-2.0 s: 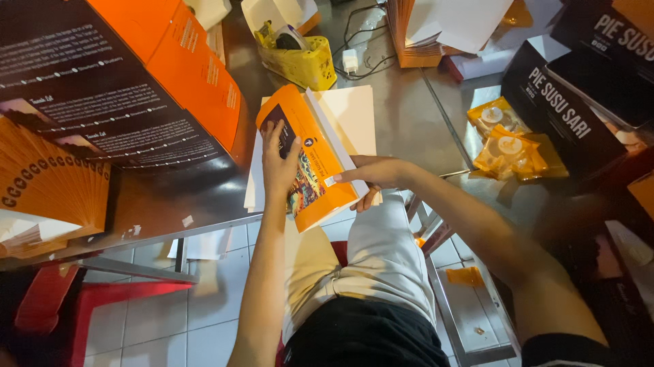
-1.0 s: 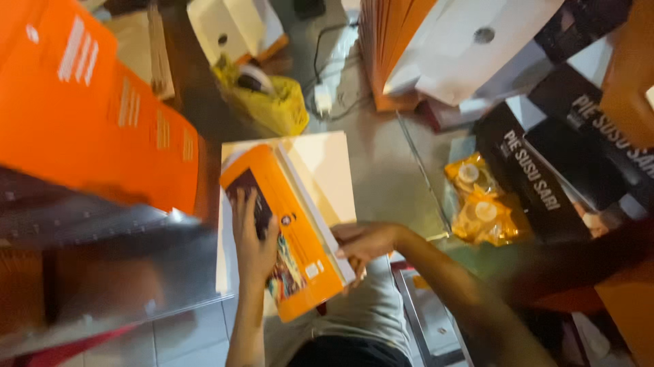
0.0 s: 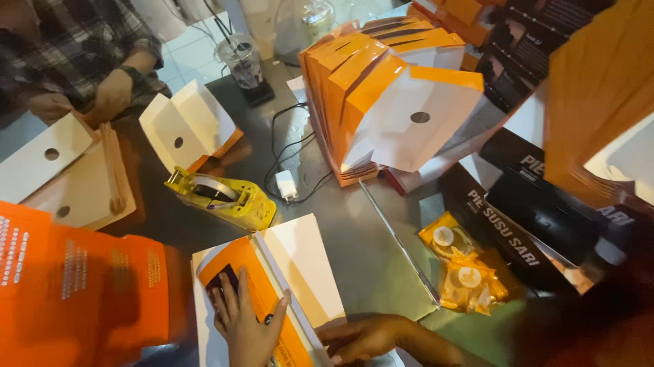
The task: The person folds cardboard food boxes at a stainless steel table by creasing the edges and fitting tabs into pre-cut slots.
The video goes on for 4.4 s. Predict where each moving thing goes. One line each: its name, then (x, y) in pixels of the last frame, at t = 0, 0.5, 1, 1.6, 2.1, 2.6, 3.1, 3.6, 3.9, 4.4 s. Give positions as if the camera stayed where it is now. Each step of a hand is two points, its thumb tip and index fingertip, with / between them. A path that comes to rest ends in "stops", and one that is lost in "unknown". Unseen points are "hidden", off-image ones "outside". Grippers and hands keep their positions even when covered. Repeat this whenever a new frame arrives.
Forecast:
bundle of orange and white cardboard box blanks: (266, 308) (257, 311) (263, 317) (261, 313) (264, 318) (265, 321) (261, 331) (251, 335) (236, 350) (281, 335)
left hand: (285, 299)/(240, 273) (288, 301)/(242, 276) outside (291, 292)/(265, 263) (294, 292)/(270, 265) (294, 294)/(268, 267) (268, 309)/(225, 277) outside/(191, 343) outside/(195, 366) outside
right hand: (338, 366)/(307, 347) (332, 360)/(303, 348) (336, 359)/(312, 341) (333, 354)/(316, 340) (332, 355)/(313, 341) (337, 355)/(316, 342) (337, 359)/(314, 343) (328, 361)/(305, 348) (331, 360)/(310, 342) (349, 327)/(340, 318)

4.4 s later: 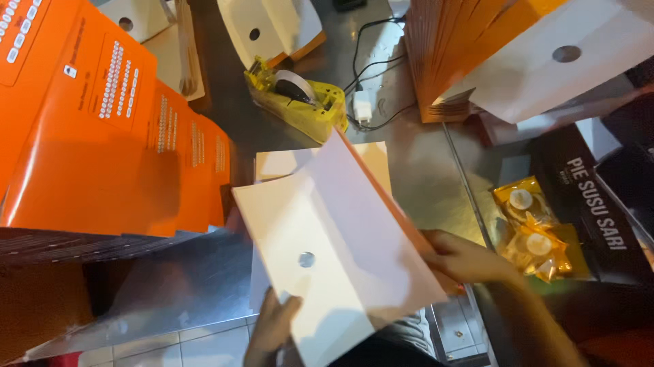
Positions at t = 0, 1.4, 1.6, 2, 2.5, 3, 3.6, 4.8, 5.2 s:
bundle of orange and white cardboard box blanks: (337, 250) (370, 216) (344, 177) (351, 179) (350, 174) (352, 215) (348, 194) (334, 229) (343, 230)
left hand: (297, 301)/(296, 290) (285, 256)/(289, 254) (286, 249)/(289, 233) (288, 245)/(289, 224) (292, 241)/(284, 219) (290, 256)/(293, 244) (281, 252)/(267, 232) (284, 328)/(285, 314) (285, 325)/(289, 312)
right hand: (416, 259)/(402, 249) (417, 224)/(415, 211) (395, 213)/(395, 203) (394, 216)/(392, 212) (394, 216)/(393, 204) (411, 226)/(422, 223) (393, 229)/(416, 233) (395, 223)/(388, 215) (405, 223)/(401, 221)

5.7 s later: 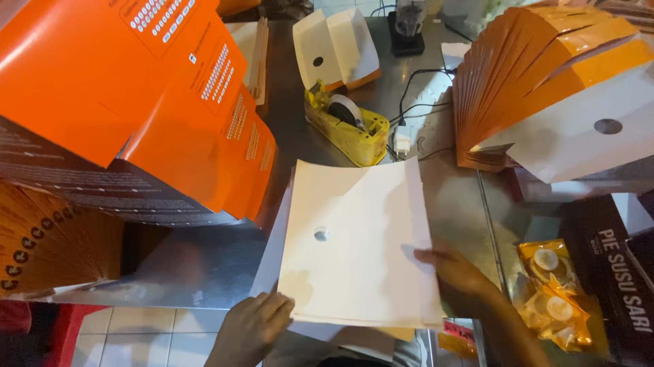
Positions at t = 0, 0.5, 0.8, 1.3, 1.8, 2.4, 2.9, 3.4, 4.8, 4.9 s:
bundle of orange and white cardboard box blanks: (358, 245) (351, 251) (351, 251) (360, 246) (358, 247) (356, 241) (347, 235) (347, 231) (364, 234) (368, 229)
left hand: (287, 316)/(289, 311) (288, 321)/(286, 321) (289, 321)/(290, 319) (313, 323)/(320, 309) (313, 330)/(315, 312) (302, 328)/(307, 311) (305, 319)/(309, 316) (290, 311)/(298, 310) (312, 334)/(319, 306) (310, 340)/(309, 292)
right hand: (416, 258)/(405, 255) (403, 265)/(393, 261) (404, 265)/(391, 252) (413, 256)/(403, 248) (413, 254)/(403, 245) (406, 252)/(394, 247) (395, 254)/(393, 233) (406, 257)/(405, 236) (420, 260)/(410, 256) (427, 265)/(423, 255)

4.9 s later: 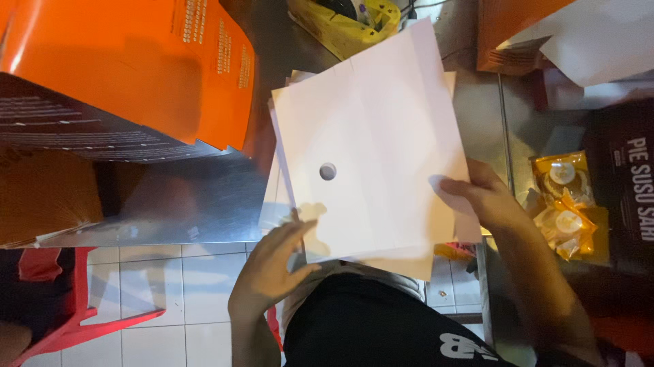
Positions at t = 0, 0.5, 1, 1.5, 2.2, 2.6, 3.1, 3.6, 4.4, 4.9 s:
bundle of orange and white cardboard box blanks: (373, 153) (370, 133) (390, 139) (193, 163) (186, 306) (342, 168) (371, 109) (357, 118) (363, 118) (372, 110)
left hand: (317, 270)/(312, 224) (301, 217)/(285, 190) (303, 227)/(284, 203) (221, 209)/(191, 207) (338, 293)/(328, 302) (262, 224)/(254, 220) (291, 202)/(288, 209) (290, 186)/(279, 163) (303, 185)/(294, 165) (309, 187)/(309, 172)
right hand: (440, 189)/(434, 178) (473, 204)/(463, 192) (449, 190)/(446, 170) (417, 174)/(418, 143) (447, 176)/(468, 144) (480, 182)/(493, 183) (434, 159)/(431, 154) (416, 158)/(420, 145) (410, 161)/(412, 157) (416, 161)/(414, 150)

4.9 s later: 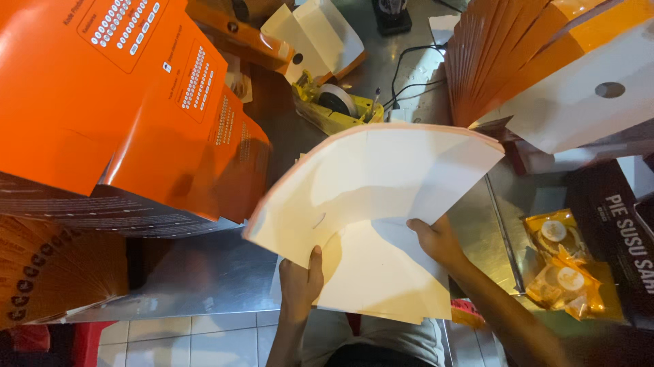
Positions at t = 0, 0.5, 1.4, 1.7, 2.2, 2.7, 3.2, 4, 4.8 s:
bundle of orange and white cardboard box blanks: (368, 183) (383, 206) (372, 192) (369, 218) (373, 248) (358, 241) (352, 241) (345, 234) (354, 233)
left hand: (315, 254)/(315, 240) (309, 272)/(312, 273) (317, 268)/(313, 254) (319, 318)/(320, 300) (336, 305)/(341, 289) (319, 287)/(310, 279) (311, 290)/(309, 274) (302, 289)/(295, 279) (300, 335)/(310, 316)
right hand: (412, 226)/(410, 215) (415, 234)/(417, 230) (415, 237)/(413, 224) (449, 254)/(451, 204) (450, 291)/(446, 237) (437, 294)/(432, 281) (431, 297)/(431, 279) (418, 285)/(422, 283) (427, 272)/(430, 275)

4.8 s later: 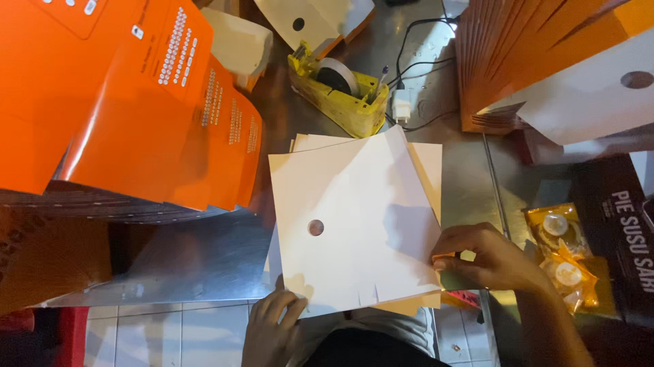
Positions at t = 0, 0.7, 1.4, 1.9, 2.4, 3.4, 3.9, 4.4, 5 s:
left hand: (295, 324)/(306, 306) (303, 310)/(308, 306) (313, 303)/(312, 306) (312, 312)/(315, 308) (323, 323)/(333, 308) (322, 310)/(334, 298) (328, 299)/(331, 299) (331, 298)/(327, 298) (328, 301)/(333, 298)
right hand: (433, 271)/(435, 272) (437, 279)/(431, 278) (410, 301)/(396, 288) (405, 294)/(402, 295) (398, 284)/(390, 288) (384, 291)/(395, 292) (387, 305)/(388, 289) (391, 291)/(393, 290) (388, 299)/(386, 293)

